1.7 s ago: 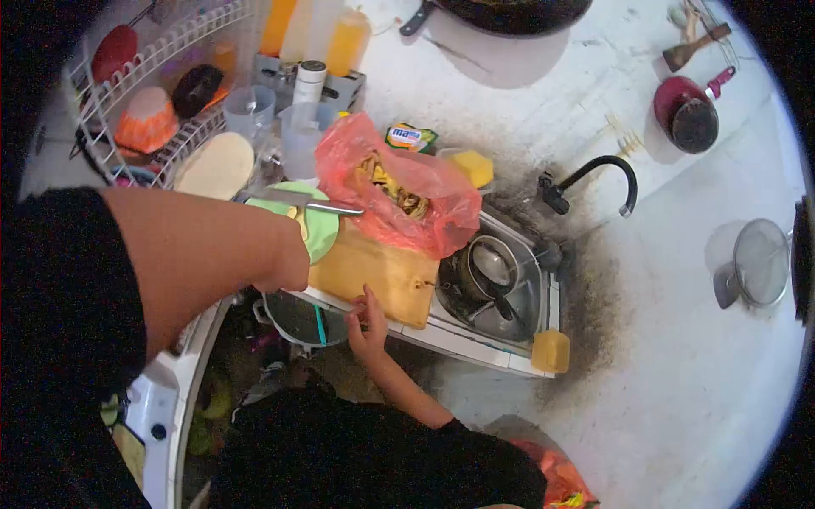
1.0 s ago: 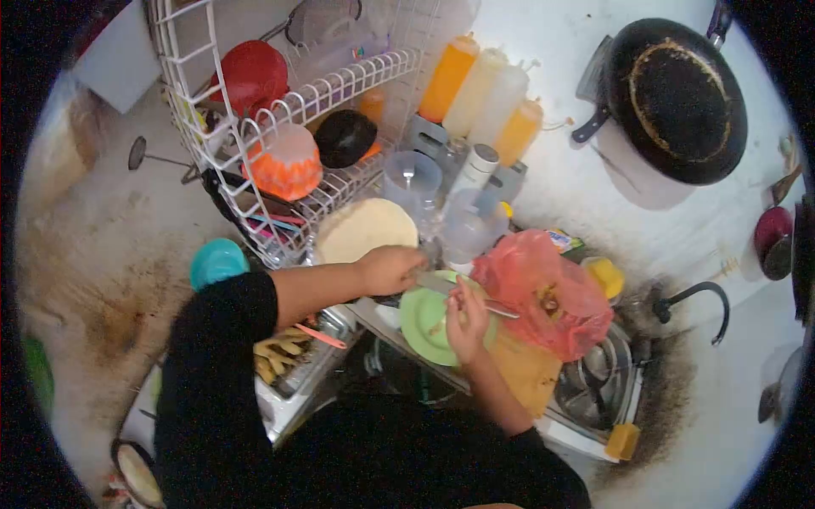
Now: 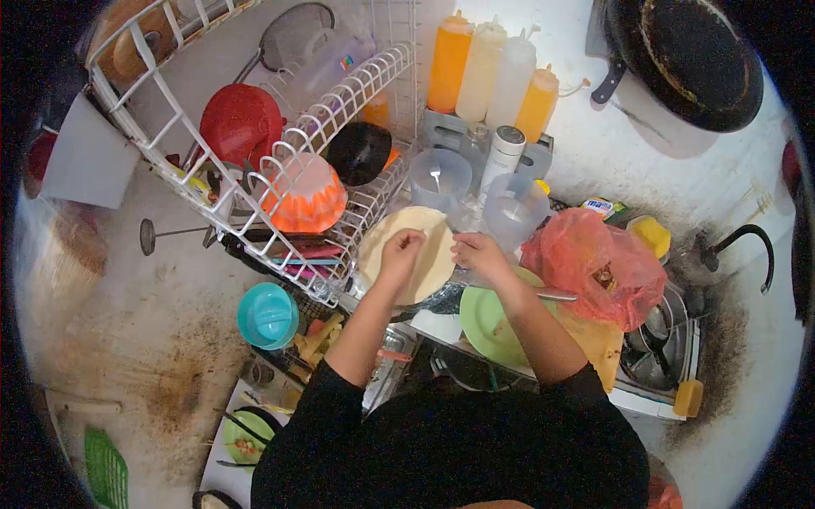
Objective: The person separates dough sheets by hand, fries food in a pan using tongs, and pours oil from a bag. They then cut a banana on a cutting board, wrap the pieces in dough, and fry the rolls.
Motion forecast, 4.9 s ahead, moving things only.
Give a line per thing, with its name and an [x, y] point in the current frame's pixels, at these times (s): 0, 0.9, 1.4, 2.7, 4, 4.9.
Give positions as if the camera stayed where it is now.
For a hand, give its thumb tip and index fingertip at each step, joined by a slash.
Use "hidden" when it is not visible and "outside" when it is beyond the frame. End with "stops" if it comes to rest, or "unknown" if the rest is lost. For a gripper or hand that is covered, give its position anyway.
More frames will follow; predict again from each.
thin round dough sheet: [414, 255] [611, 321] [604, 353] [594, 382] [593, 370] [571, 368]
left hand: [421, 239]/[423, 238] [628, 299]/[630, 302] [626, 335]/[628, 333] [620, 367]/[617, 366] [625, 357]/[619, 359] [624, 349]/[618, 341]
right hand: [457, 248]/[453, 239] [611, 363]/[636, 342] [631, 357]/[637, 349] [619, 374]/[624, 369] [621, 380]/[628, 375] [606, 338]/[600, 335]

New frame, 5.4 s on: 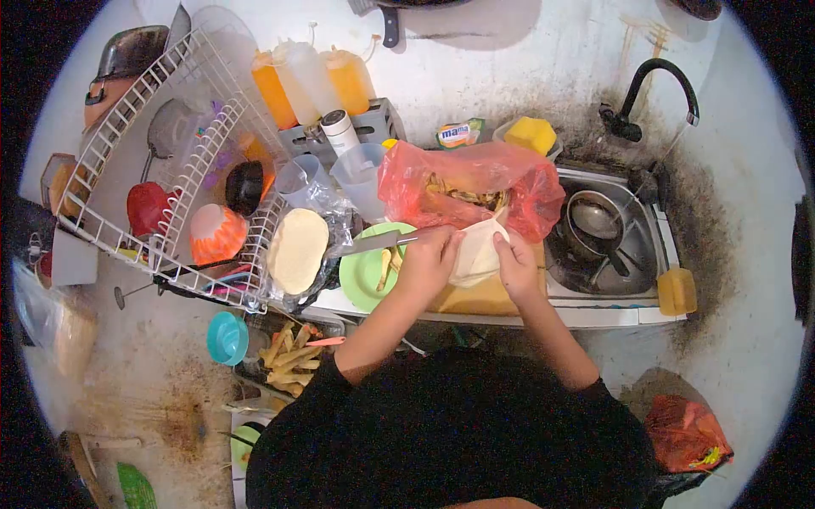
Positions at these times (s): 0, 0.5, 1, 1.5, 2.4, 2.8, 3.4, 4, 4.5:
thin round dough sheet: [478, 252] [468, 296] [465, 281] [462, 297] [486, 261] [520, 280] [513, 287] [537, 263] [596, 266]
thin round dough sheet: hidden hidden hidden hidden [439, 265] [487, 282] [483, 293] [466, 278] [496, 283]
left hand: [464, 239]/[457, 236] [480, 256]/[465, 256] [463, 246]/[459, 240] [460, 255]/[455, 250] [405, 230]/[413, 233] [430, 266]/[488, 262] [476, 267]/[478, 278] [459, 249]/[460, 258] [478, 255]/[478, 261]
right hand: [493, 238]/[484, 239] [475, 269]/[472, 268] [492, 266]/[491, 271] [480, 262]/[470, 263] [552, 260]/[537, 241] [559, 244]/[526, 230] [532, 251]/[513, 256] [586, 238]/[564, 241] [654, 242]/[635, 240]

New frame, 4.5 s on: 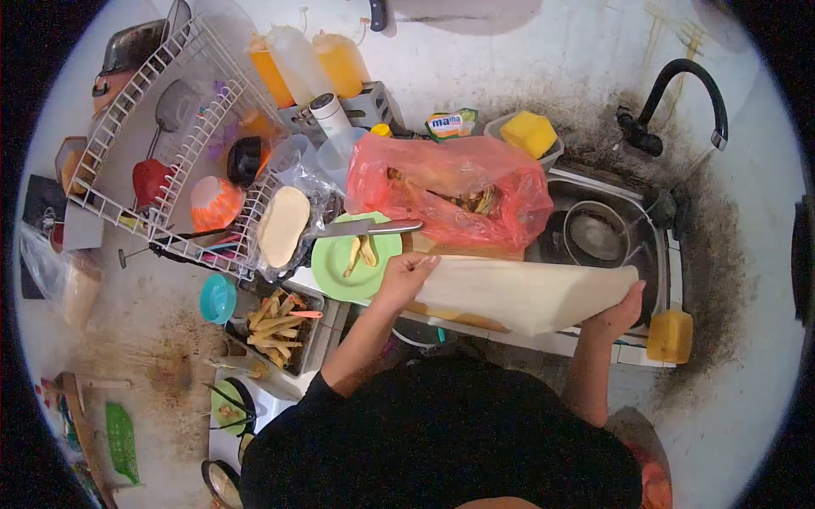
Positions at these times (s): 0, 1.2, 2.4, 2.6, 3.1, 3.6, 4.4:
thin round dough sheet: [567, 295] [513, 304] [464, 310] [456, 311] [485, 239] [474, 283] [458, 283]
thin round dough sheet: [471, 286] [487, 291] [290, 222] stops
left hand: [435, 259]/[437, 265] [446, 274]/[446, 256] [465, 290]/[471, 274] [464, 306]/[472, 269] [431, 232]/[443, 219] [443, 307]/[446, 291] [456, 215]/[467, 200]
right hand: [643, 283]/[621, 275] [552, 286]/[537, 272] [466, 291]/[466, 268] [491, 300]/[498, 289] [534, 254]/[530, 245] [499, 319]/[504, 305] [471, 251]/[470, 237]

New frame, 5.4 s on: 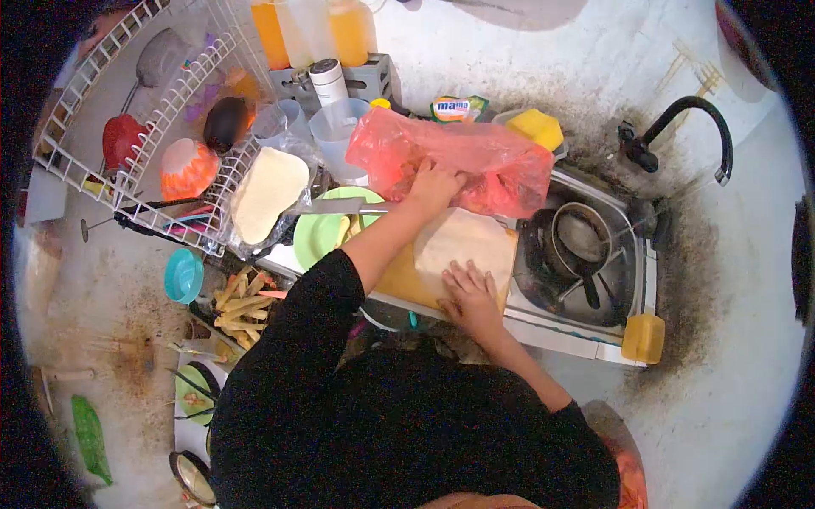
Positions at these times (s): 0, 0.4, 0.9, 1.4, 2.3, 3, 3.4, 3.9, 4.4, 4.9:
steel kitchen knife: [350, 206] [350, 206] [350, 206] [350, 206] [341, 208] [372, 256] [387, 259] [396, 259] [452, 263] [509, 289]
banana slice: [344, 229] [344, 229] [344, 229] [344, 229] [337, 228] [345, 228] [345, 230] [331, 239] [329, 242] [427, 231]
left hand: [453, 197]/[461, 178] [459, 210]/[463, 183] [447, 266]/[448, 235] [446, 276]/[444, 239] [316, 256]/[317, 238] [335, 247]/[329, 230] [336, 227]/[329, 216] [322, 233]/[331, 224] [318, 244]/[318, 234] [420, 240]/[419, 228]
right hand: [446, 301]/[448, 273] [449, 298]/[453, 267] [450, 276]/[467, 241] [449, 291]/[466, 252] [366, 221]/[366, 207] [382, 292]/[387, 277] [401, 302]/[406, 283] [417, 296]/[416, 276] [481, 308]/[475, 285] [546, 341]/[541, 316]

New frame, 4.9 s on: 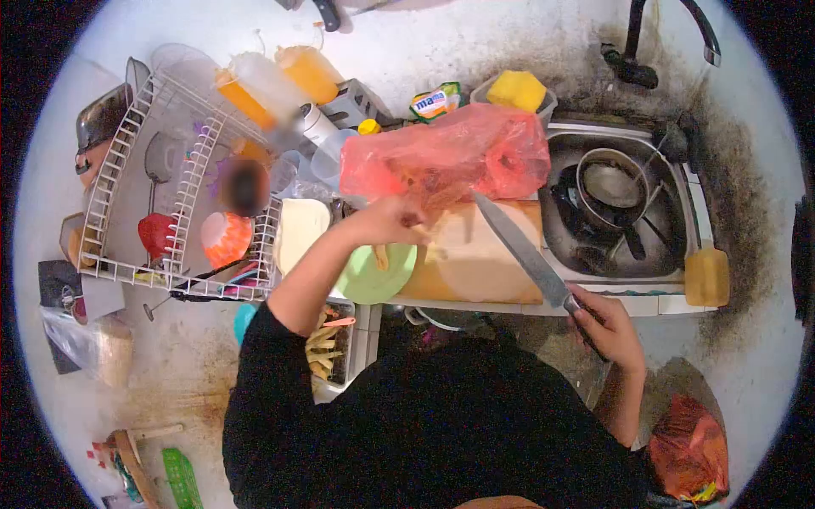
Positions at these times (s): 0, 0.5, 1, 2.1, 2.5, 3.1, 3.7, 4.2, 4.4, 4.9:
steel kitchen knife: [535, 265] [557, 262] [438, 258] [374, 261] stops
banana slice: [422, 234] [498, 244] stops
small bag of chocolate paste: hidden hidden hidden hidden [339, 214] [293, 232] [430, 275] [505, 267] [516, 257] [502, 250]
left hand: [424, 242]/[423, 231] [487, 249]/[475, 238] [367, 266]/[360, 256] [328, 238]/[315, 226] [317, 242]/[291, 232] [304, 240]/[284, 229] [424, 283]/[441, 271] [454, 273]/[450, 248] [442, 264]/[442, 252] [458, 256]/[460, 231]
right hand: [577, 313]/[567, 287] [599, 313]/[592, 285] [487, 294]/[464, 273] [347, 230]/[336, 222] [344, 204]/[350, 201] [300, 212]/[298, 208] [448, 243]/[432, 242] [516, 237]/[504, 243] [499, 243]/[504, 246] [484, 245]/[488, 244]

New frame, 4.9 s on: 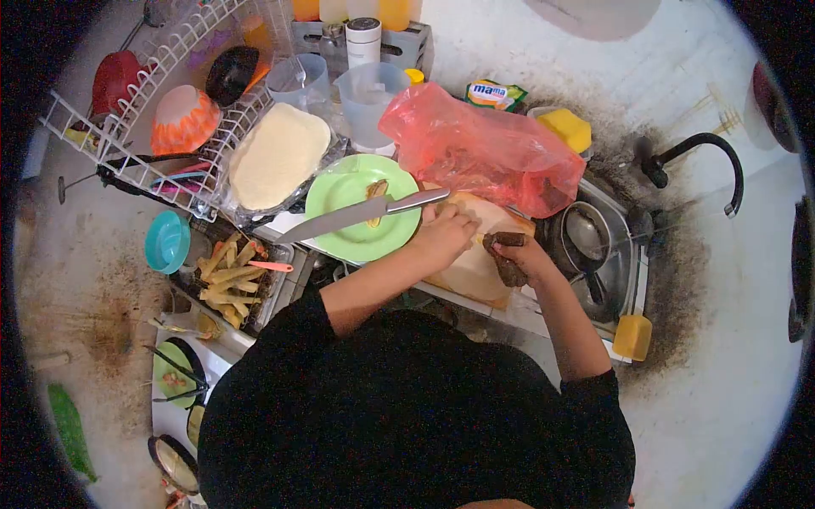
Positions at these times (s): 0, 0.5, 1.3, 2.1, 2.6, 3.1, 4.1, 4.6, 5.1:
small bag of chocolate paste: [507, 256] [511, 254] [513, 258] [519, 280] [495, 283] [520, 269] [469, 193] stops
left hand: [466, 245]/[477, 223] [466, 250]/[476, 230] [475, 249]/[477, 235] [464, 255]/[470, 236] [429, 281]/[444, 259] [434, 287]/[445, 262] [440, 279]/[454, 244] [443, 289]/[455, 271] [450, 293]/[456, 281]
right hand: [494, 245]/[493, 245] [499, 244]/[499, 238] [503, 251]/[501, 246] [512, 275]/[517, 269] [492, 288]/[500, 278] [514, 266]/[511, 252] [485, 196]/[488, 179] [498, 287]/[499, 269] [492, 305]/[493, 297]

